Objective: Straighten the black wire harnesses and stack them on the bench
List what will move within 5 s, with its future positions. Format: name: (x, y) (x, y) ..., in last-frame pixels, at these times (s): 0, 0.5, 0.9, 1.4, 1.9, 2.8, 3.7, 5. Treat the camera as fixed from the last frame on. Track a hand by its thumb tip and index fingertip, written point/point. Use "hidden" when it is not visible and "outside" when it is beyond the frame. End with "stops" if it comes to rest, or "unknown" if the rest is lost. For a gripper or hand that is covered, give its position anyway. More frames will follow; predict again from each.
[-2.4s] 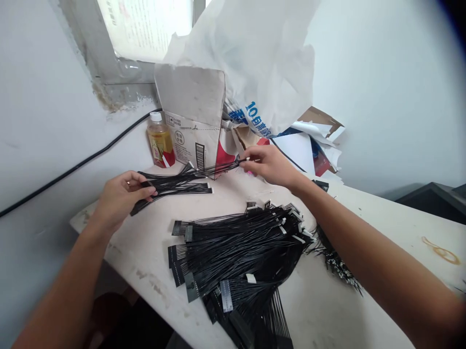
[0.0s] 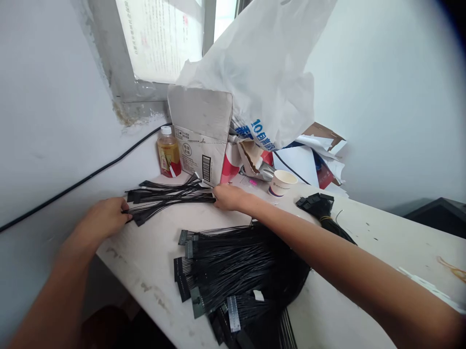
black wire harness: (173, 197) (189, 193) (227, 189) (251, 198) (244, 199) (239, 200) (245, 228) (231, 225)
left hand: (136, 212)/(128, 215) (154, 198)/(151, 195) (188, 205)/(186, 199) (191, 205)/(186, 192) (197, 207)/(191, 192) (195, 211)/(187, 198) (201, 242)/(198, 238) (147, 201)/(135, 201)
right hand: (219, 203)/(216, 200) (233, 181)/(233, 190) (277, 172)/(277, 177) (318, 199)/(324, 195) (306, 201)/(308, 192) (301, 196)/(304, 188) (297, 218)/(300, 213) (210, 196)/(207, 194)

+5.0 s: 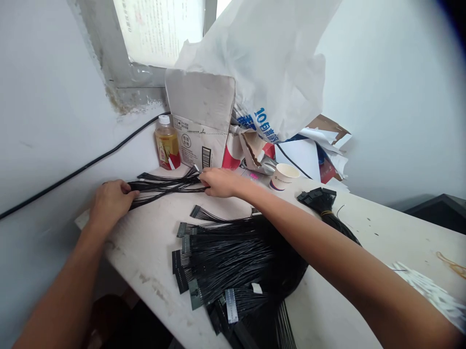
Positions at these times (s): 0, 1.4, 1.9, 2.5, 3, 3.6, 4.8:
black wire harness: (167, 188) (237, 197) (240, 194) (244, 200) (247, 210) (249, 209) (247, 221)
left hand: (144, 193)/(131, 193) (192, 196)/(185, 190) (191, 200)/(187, 192) (195, 199)/(190, 197) (200, 209)/(192, 208) (199, 212)/(192, 210) (201, 226)/(199, 227)
right hand: (209, 189)/(206, 187) (288, 192)/(295, 197) (293, 187)/(299, 190) (300, 191)/(302, 194) (301, 199)/(306, 201) (311, 197)/(310, 198) (299, 208)/(301, 209)

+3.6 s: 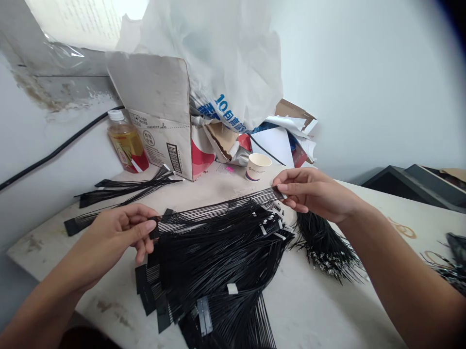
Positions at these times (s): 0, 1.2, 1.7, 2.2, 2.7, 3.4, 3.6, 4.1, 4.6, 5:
black wire harness: (217, 210) (218, 223) hidden hidden hidden hidden hidden hidden hidden hidden
black wire harness: hidden hidden hidden (128, 191) (160, 174) (203, 201) (205, 204) (208, 214) (208, 199) (205, 208)
left hand: (161, 222)/(157, 220) (165, 238)/(167, 238) (123, 213)/(120, 219) (97, 210)/(90, 213) (126, 198)/(122, 181) (148, 217)/(148, 201) (151, 218)/(150, 200) (144, 238)/(146, 246) (135, 213)/(131, 212) (151, 218)/(143, 204)
right hand: (275, 189)/(277, 190) (268, 201)/(271, 201) (235, 191)/(235, 198) (174, 176)/(171, 176) (216, 162)/(209, 168) (256, 191)/(263, 188) (261, 192)/(269, 189) (272, 184)/(279, 186) (267, 191)/(272, 187) (259, 187)/(267, 183)

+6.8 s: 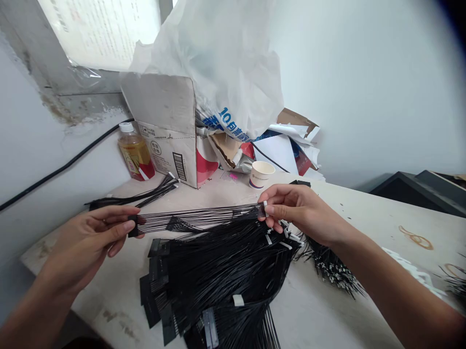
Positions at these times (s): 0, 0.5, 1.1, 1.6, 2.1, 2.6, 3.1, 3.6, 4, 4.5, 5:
black wire harness: (199, 217) (212, 217) (224, 219) (222, 221) (217, 238) hidden hidden hidden hidden hidden hidden
black wire harness: (142, 203) (142, 203) (142, 203) (142, 203) (142, 203) (138, 212) (173, 214) (213, 235) (218, 216) (215, 214) (214, 217)
left hand: (141, 224)/(138, 211) (149, 233)/(146, 222) (162, 241)/(160, 230) (156, 246)/(157, 235) (154, 260)/(154, 265) (116, 224)/(122, 224) (140, 226)/(137, 232) (164, 250)/(164, 250) (153, 246)/(151, 237) (152, 230)/(144, 226) (144, 243)/(137, 237)
right hand: (261, 208)/(262, 206) (268, 201)/(269, 201) (277, 193)/(277, 196) (278, 199)/(276, 200) (274, 226)/(269, 223) (273, 213)/(274, 216) (262, 207)/(258, 193) (255, 221)/(252, 223) (281, 194)/(286, 194) (278, 197)/(286, 199) (281, 196)/(288, 198)

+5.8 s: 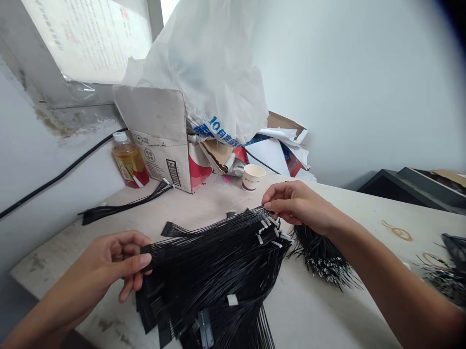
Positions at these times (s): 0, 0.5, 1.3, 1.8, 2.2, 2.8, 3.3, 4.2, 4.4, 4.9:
black wire harness: (208, 233) (217, 222) (221, 220) (215, 219) (214, 220) stops
left hand: (161, 260)/(154, 255) (167, 242)/(158, 241) (171, 241)/(160, 242) (162, 234)/(151, 236) (162, 233)/(151, 235) (161, 236)/(153, 236) (159, 234)/(151, 233) (158, 234)/(151, 233) (158, 235)/(150, 234) (157, 237)/(147, 235)
right hand: (263, 209)/(267, 206) (269, 199)/(273, 198) (273, 194)/(275, 194) (270, 200)/(273, 199) (269, 202)/(271, 202) (266, 202)/(269, 202) (269, 202)/(270, 201) (271, 206)/(272, 203) stops

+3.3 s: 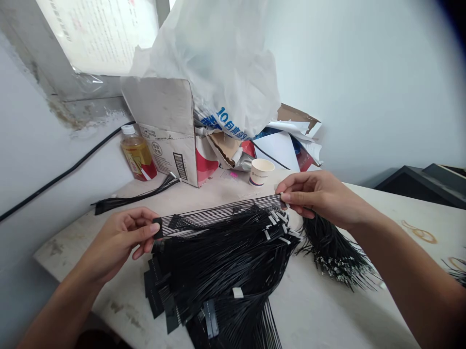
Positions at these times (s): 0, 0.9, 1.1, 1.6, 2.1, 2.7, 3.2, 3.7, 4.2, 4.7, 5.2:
black wire harness: (220, 214) (221, 216) (220, 216) (220, 216) (218, 218) (220, 222) (220, 228) hidden hidden hidden hidden
black wire harness: (138, 197) (138, 197) (138, 197) (138, 197) (138, 197) (138, 197) (138, 197) (138, 197) (136, 194) (122, 155) (237, 224)
left hand: (165, 225)/(158, 224) (165, 225)/(158, 224) (164, 226)/(157, 225) (163, 228)/(154, 226) (164, 231)/(155, 227) (168, 238)/(160, 241) (169, 241)/(164, 245) (147, 215)/(145, 217) (170, 179)/(171, 178) (91, 119)/(116, 143) (254, 207)/(246, 222)
right hand: (277, 197)/(278, 196) (279, 201)/(280, 198) (278, 200)/(279, 198) (281, 202)/(281, 198) (281, 207)/(280, 201) (281, 207)/(280, 201) (273, 214)/(276, 211) (273, 197)/(273, 198) (275, 194)/(276, 196) (280, 192)/(281, 193) (261, 205)/(255, 186)

